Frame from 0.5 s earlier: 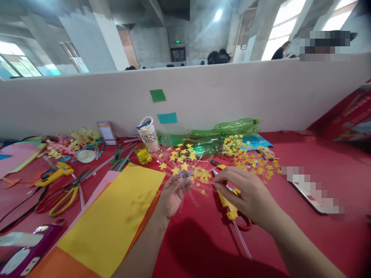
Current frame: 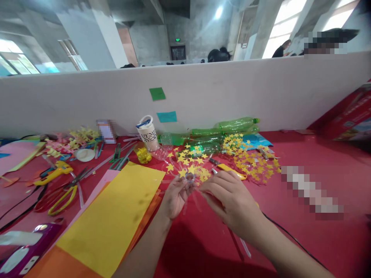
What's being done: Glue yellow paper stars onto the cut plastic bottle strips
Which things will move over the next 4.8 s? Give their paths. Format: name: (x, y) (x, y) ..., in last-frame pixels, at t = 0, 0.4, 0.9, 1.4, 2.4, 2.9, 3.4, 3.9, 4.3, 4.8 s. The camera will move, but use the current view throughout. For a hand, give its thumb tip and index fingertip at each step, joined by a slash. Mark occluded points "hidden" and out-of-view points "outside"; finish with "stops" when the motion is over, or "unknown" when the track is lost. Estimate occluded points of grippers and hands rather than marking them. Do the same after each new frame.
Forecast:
right hand: (206, 193)/(199, 193) (208, 191)/(202, 193) (205, 189)/(202, 184) (208, 187)/(202, 182) (208, 188)/(203, 184) (216, 195)/(211, 185) (222, 190)/(214, 189) (208, 197)/(198, 198) (212, 195)/(203, 195) (205, 194)/(200, 191)

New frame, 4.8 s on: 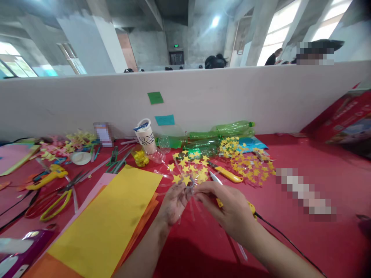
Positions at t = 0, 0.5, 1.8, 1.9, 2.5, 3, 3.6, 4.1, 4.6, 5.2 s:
right hand: (200, 196)/(196, 194) (203, 194)/(196, 194) (201, 196)/(192, 189) (200, 197)/(192, 188) (202, 195)/(196, 198) (205, 196)/(199, 189) (213, 193)/(206, 191) (201, 193)/(201, 202) (198, 193)/(196, 192) (204, 195)/(197, 191)

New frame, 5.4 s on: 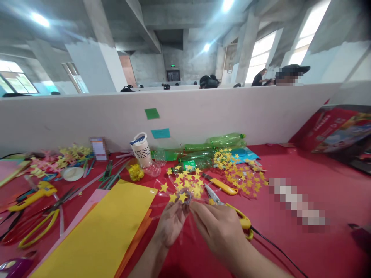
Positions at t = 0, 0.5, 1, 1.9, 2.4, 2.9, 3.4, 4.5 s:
clear plastic bottle top cut into strips with stars: (187, 197) (181, 198) (174, 209) (178, 215) (178, 211) (176, 208) stops
left hand: (183, 199)/(182, 201) (178, 200)/(179, 194) (170, 212)/(172, 205) (176, 212)/(175, 207) (176, 209)/(175, 206) (173, 205)/(173, 204) (173, 206)/(173, 205) (172, 209)/(174, 205)
right hand: (196, 211)/(189, 209) (216, 187)/(215, 192) (199, 221)/(191, 217) (190, 222)/(188, 225) (192, 215)/(184, 216) (189, 219)/(184, 223) (190, 216)/(188, 219) (189, 222)/(187, 223)

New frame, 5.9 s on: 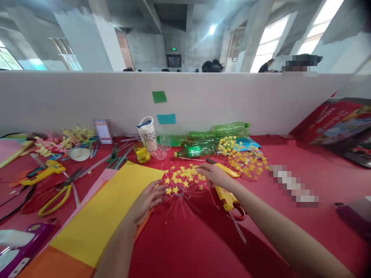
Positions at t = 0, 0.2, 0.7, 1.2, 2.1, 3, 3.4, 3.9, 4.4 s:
yellow hot glue gun: (226, 198) (226, 198) (226, 198) (226, 198) (226, 198) (234, 179) (228, 194) stops
yellow paper star: hidden hidden hidden hidden (195, 170) (188, 181) (188, 181) (191, 183) (192, 183)
left hand: (164, 189)/(163, 181) (161, 186)/(159, 178) (154, 183)/(156, 179) (153, 182)/(154, 178) (196, 176)/(196, 179) (191, 183)/(190, 185) (189, 183)/(189, 186) (191, 183)/(191, 187) (192, 184)/(192, 187)
right hand: (198, 170)/(197, 172) (205, 170)/(205, 167) (199, 176)/(200, 173) (198, 176)/(199, 173) (199, 170)/(201, 173) (231, 189)/(229, 188) (221, 204)/(216, 200) (219, 202)/(214, 198) (220, 200)/(218, 204)

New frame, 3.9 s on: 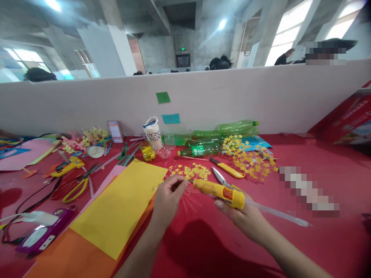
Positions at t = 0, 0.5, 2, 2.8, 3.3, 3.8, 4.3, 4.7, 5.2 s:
yellow hot glue gun: (221, 193) (223, 193) (224, 201) (220, 197) (215, 194) stops
yellow paper star: (187, 181) (189, 181) (183, 182) (188, 195) (194, 191) (184, 196) stops
left hand: (187, 181)/(188, 185) (188, 182)/(188, 185) (182, 183)/(180, 188) (187, 198)/(184, 202) (174, 203)/(178, 201) (179, 200)/(183, 194) (183, 199)/(186, 196) (182, 200)/(187, 197) (181, 200)/(186, 200)
right hand: (215, 201)/(211, 197) (215, 199)/(215, 204) (241, 209)/(226, 199) (197, 200)/(193, 201) (198, 192)/(200, 194) (187, 196)/(188, 199) (189, 194)/(189, 196) (189, 194)/(189, 196) (189, 194)/(188, 193)

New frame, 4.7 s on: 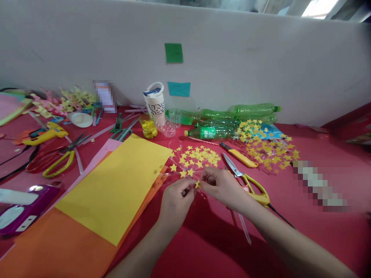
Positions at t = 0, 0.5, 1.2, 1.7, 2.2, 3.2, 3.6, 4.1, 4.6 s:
yellow hot glue gun: (255, 198) (255, 198) (255, 198) (255, 198) (255, 198) (255, 198) (255, 198) (255, 198) (245, 179)
yellow paper star: (197, 185) (197, 184) (195, 184) (194, 182) (188, 176) (190, 180) (190, 180) hidden hidden
yellow paper star: hidden hidden hidden hidden hidden hidden (218, 145) (209, 171) (207, 172)
left hand: (193, 188)/(198, 185) (193, 188)/(198, 188) (193, 186)/(196, 186) (191, 184)/(192, 178) (186, 179)/(184, 177) (182, 162)/(183, 161) (192, 165)/(192, 164) (209, 172)/(208, 179) (208, 175)/(207, 178)
right hand: (203, 183)/(203, 185) (204, 183)/(201, 182) (205, 191)/(198, 184) (215, 180)/(209, 174) (208, 187)/(206, 187) (211, 155)/(210, 152) (219, 143)/(218, 147) (231, 173)/(226, 169) (252, 191)/(246, 184)

